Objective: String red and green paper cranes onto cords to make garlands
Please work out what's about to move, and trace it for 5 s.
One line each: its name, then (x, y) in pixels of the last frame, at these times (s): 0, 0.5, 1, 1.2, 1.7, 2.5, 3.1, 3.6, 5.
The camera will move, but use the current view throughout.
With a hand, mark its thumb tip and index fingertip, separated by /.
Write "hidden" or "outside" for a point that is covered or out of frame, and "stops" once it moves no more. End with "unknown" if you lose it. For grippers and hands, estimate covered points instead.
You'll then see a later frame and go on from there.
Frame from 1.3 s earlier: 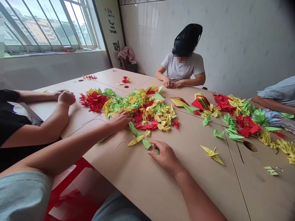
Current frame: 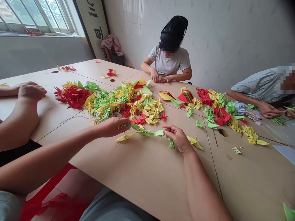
green crane garland with long dark cord: (145, 131) (146, 134) (146, 134) (146, 134) (146, 131) (159, 160) (166, 145) (171, 138) (172, 142)
single yellow paper crane: (124, 138) (124, 138) (117, 136) (120, 132) (123, 133) stops
left hand: (130, 128)/(132, 126) (125, 134)/(131, 124) (121, 130)/(125, 129) (124, 126)/(125, 127) (124, 113)/(129, 115) (145, 170)/(146, 178) (138, 157)/(137, 162) (135, 164)/(138, 166) (138, 156)/(137, 159)
right hand: (165, 132)/(162, 128) (165, 132)/(165, 128) (166, 132)/(166, 129) (167, 132)/(166, 128) (164, 136)/(163, 133) (174, 129)/(170, 125) (141, 169)/(139, 161) (159, 156)/(152, 149) (158, 152)/(155, 144)

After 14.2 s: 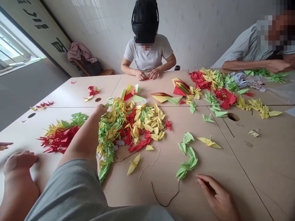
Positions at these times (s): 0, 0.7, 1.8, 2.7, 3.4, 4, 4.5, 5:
green crane garland with long dark cord: (190, 158) (190, 158) (190, 158) (187, 159) (188, 166) stops
green paper crane garland: hidden (103, 95) (170, 158) (167, 154) stops
left hand: (110, 104)/(108, 104) (103, 96)/(102, 101) (172, 190)/(169, 166) (161, 181)/(162, 174) (146, 153)/(145, 143) (168, 181)/(170, 166) (170, 175)/(171, 167) (163, 164)/(167, 162)
right hand: (200, 180)/(196, 179) (199, 181)/(195, 179) (201, 181)/(195, 178) (178, 175)/(175, 162) (192, 175)/(190, 160) (195, 174)/(192, 162) (201, 166)/(199, 159) (199, 166)/(197, 159)

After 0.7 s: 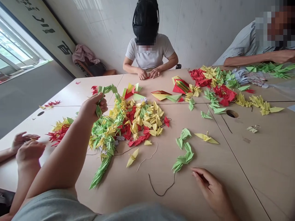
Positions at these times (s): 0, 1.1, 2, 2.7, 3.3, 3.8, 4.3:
green crane garland with long dark cord: (187, 153) (187, 153) (183, 153) (184, 160) stops
green paper crane garland: (104, 93) (167, 152) (164, 149) stops
left hand: (104, 94)/(103, 99) (166, 181)/(165, 159) (157, 173)/(158, 167) (143, 147)/(143, 138) (164, 173)/(166, 159) (166, 168)/(167, 160) (160, 157)/(163, 156)
right hand: (195, 174)/(191, 172) (195, 173)/(190, 171) (174, 168)/(171, 156) (187, 168)/(187, 155) (190, 167)/(188, 156) (196, 160)/(195, 154) (194, 160)/(193, 153)

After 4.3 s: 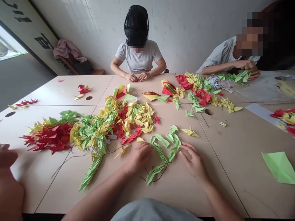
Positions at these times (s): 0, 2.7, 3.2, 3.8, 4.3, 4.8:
right hand: (181, 151)/(180, 146) (181, 139)/(181, 135) stops

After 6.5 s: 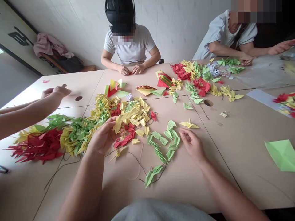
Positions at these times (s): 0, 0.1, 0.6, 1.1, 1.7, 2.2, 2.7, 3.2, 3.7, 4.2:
yellow paper crane garland: (125, 117) (130, 120) (164, 142) (183, 141) (122, 123) hidden hidden hidden hidden hidden
short string of green paper cranes: hidden hidden hidden hidden (131, 106) (131, 106) (128, 108) (125, 110) (130, 121) (135, 138)
left hand: (117, 123)/(119, 119) (120, 127)/(122, 122) (141, 150)/(148, 141) (160, 158)/(168, 129) (125, 120)/(124, 120) (132, 109)/(129, 108) unknown
right hand: (181, 134)/(180, 130) (181, 135)/(180, 129) (182, 144)/(182, 134) (194, 135)/(187, 127) (177, 131)/(175, 130) (176, 129)/(173, 128) (174, 131)/(172, 129) stops

